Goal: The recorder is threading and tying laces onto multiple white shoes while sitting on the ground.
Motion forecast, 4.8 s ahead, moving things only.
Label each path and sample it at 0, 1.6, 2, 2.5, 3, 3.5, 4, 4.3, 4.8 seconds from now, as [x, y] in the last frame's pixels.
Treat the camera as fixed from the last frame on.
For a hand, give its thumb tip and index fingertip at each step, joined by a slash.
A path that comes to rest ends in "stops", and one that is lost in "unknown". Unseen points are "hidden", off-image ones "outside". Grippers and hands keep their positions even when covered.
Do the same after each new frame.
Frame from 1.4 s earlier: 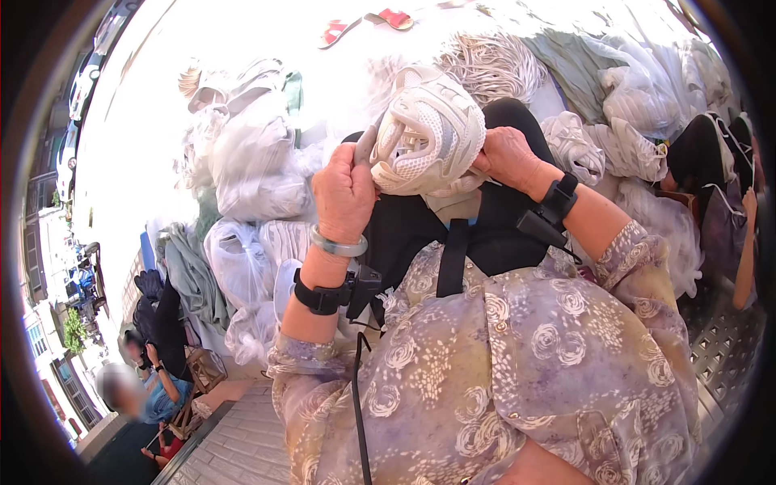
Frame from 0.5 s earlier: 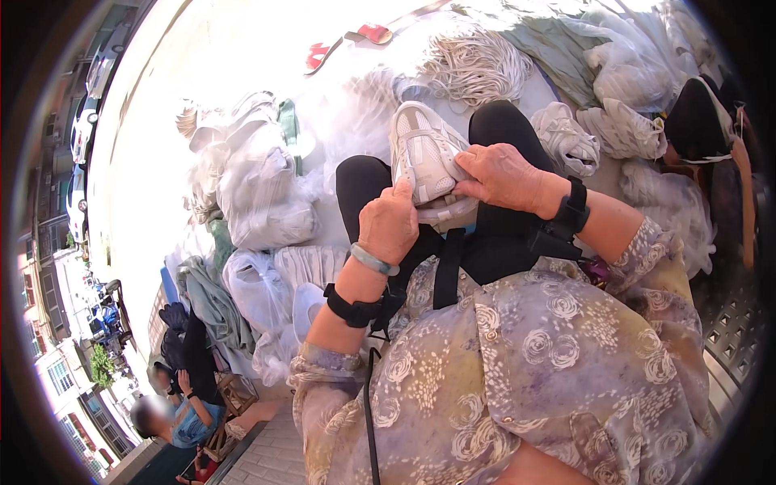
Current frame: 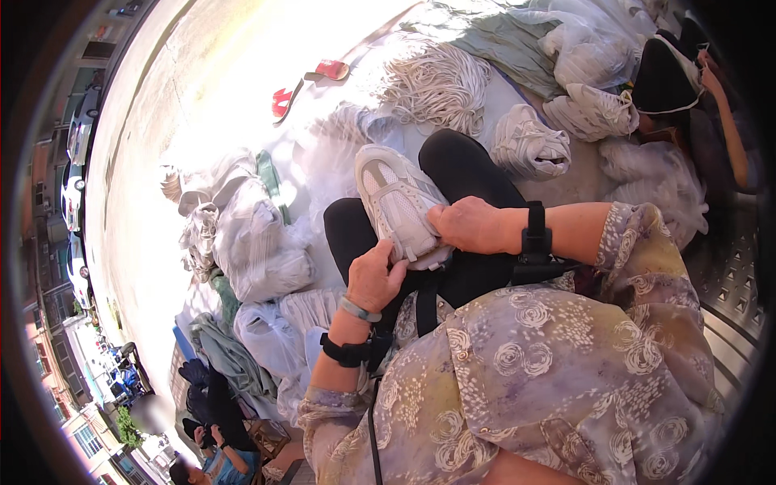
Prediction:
stack of white shoe uppers: [401, 206] [398, 210] [394, 216] [396, 204] [412, 201] [401, 213] [406, 221] [406, 221] [400, 209]
white flat shoelace: hidden hidden hidden [467, 110] [472, 35] hidden [449, 172] [448, 190] [405, 193]
left hand: [400, 262]/[391, 254] [405, 278]/[379, 231] [399, 283]/[378, 237] [406, 270]/[383, 222] [414, 252]/[413, 207] [413, 247]/[403, 200] [421, 227]/[416, 184] [353, 249]/[354, 242] [415, 219]/[409, 215]
right hand: [448, 237]/[447, 222] [473, 109]/[473, 111] [474, 112]/[475, 112] [468, 105]/[467, 108] [509, 32]/[505, 37] unknown

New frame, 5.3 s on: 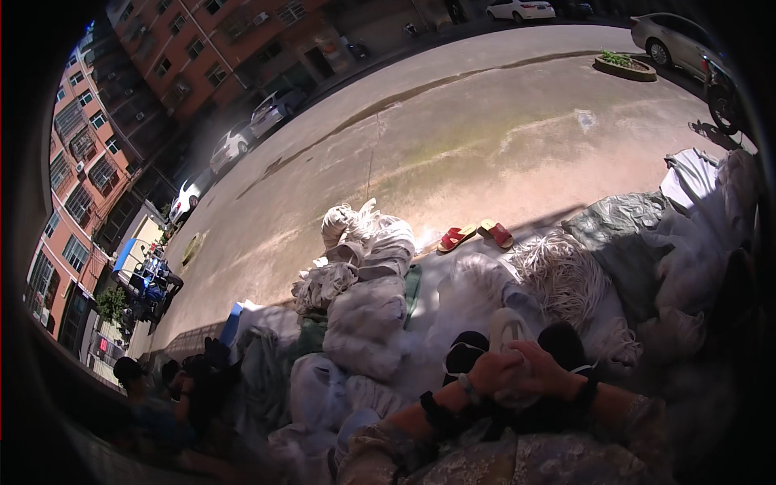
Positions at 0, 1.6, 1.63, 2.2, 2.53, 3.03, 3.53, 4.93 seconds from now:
white flat shoelace: [512, 352] [518, 376] [519, 376] [516, 358] [510, 346] stops
left hand: [517, 367]/[517, 363] [513, 379]/[512, 377] [513, 380]/[511, 378] [512, 366]/[511, 359] [506, 362]/[499, 348] stops
right hand: [516, 383]/[517, 347] [522, 377]/[523, 368] [524, 377]/[525, 369] [522, 361]/[520, 358] [522, 345]/[522, 344] [527, 346]/[530, 347] [529, 353]/[529, 350] [522, 351]/[519, 345]

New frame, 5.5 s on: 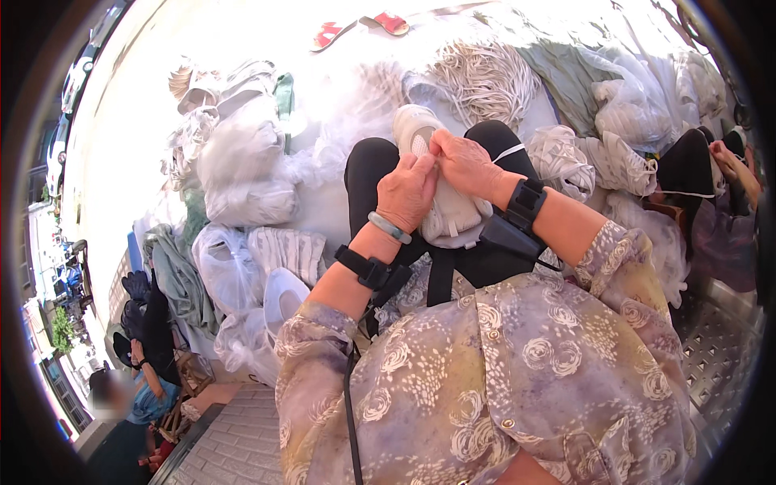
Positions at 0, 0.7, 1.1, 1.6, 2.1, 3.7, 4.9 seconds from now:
white flat shoelace: [432, 158] [422, 145] [418, 140] [411, 166] [431, 163] [428, 152] [503, 179]
left hand: [435, 171]/[429, 163] [427, 166]/[419, 165] [427, 159]/[413, 154] [368, 165]/[360, 169] [403, 183]/[401, 166] unknown
right hand: [444, 156]/[438, 152] [431, 158]/[427, 155] [433, 156]/[434, 145] [449, 180]/[451, 146] [451, 180]/[450, 143] unknown

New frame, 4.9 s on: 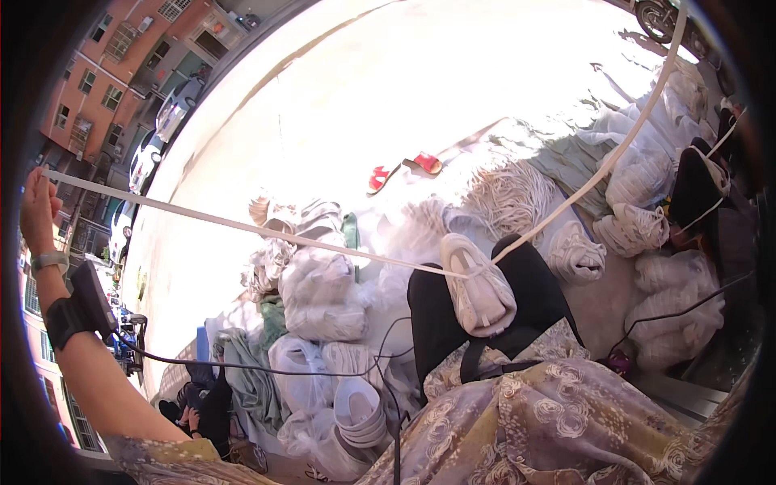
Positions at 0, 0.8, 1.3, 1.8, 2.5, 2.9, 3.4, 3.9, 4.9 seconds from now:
white flat shoelace: [469, 276] [453, 260] [462, 274] [467, 279] [480, 274] [488, 272] [472, 266] [465, 272] [459, 279]

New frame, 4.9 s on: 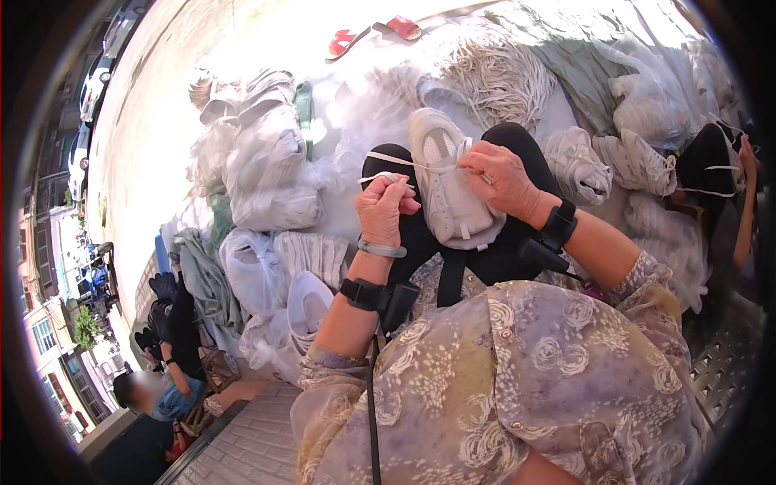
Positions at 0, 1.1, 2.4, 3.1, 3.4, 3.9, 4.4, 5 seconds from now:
white flat shoelace: [434, 169] [425, 162] [420, 155] [421, 154] [429, 153] [427, 161] [436, 167] [471, 177]
left hand: [402, 178]/[405, 180] [422, 169]/[423, 177] [427, 188]/[415, 182] [428, 191]/[424, 176] [429, 189]/[435, 168] [432, 183]/[441, 173] [426, 182]/[431, 168] [428, 193]/[423, 175]
right hand: [466, 177]/[471, 173] [455, 195]/[450, 175] [441, 181]/[446, 166] [444, 185]/[451, 166] [448, 182]/[452, 163] [447, 178]/[446, 170] [469, 200]/[477, 200] [610, 222]/[616, 222]

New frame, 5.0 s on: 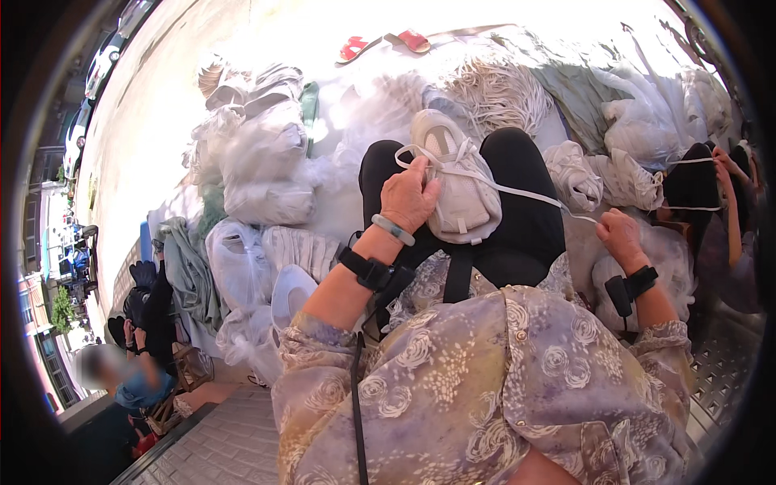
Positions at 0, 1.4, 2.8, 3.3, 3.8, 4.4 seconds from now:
white flat shoelace: [473, 176] [472, 187] [450, 168] [463, 160] [471, 158] [474, 155]
left hand: [433, 184]/[429, 168] [435, 151]/[439, 142] [442, 208]/[424, 171] [463, 194]/[438, 167] [469, 160]/[430, 114] [475, 158]/[428, 118]
right hand: [602, 228]/[608, 228] [565, 240]/[569, 246] [472, 198]/[476, 176] [490, 170]/[488, 153] [485, 169]/[482, 156] [489, 166]/[485, 160]

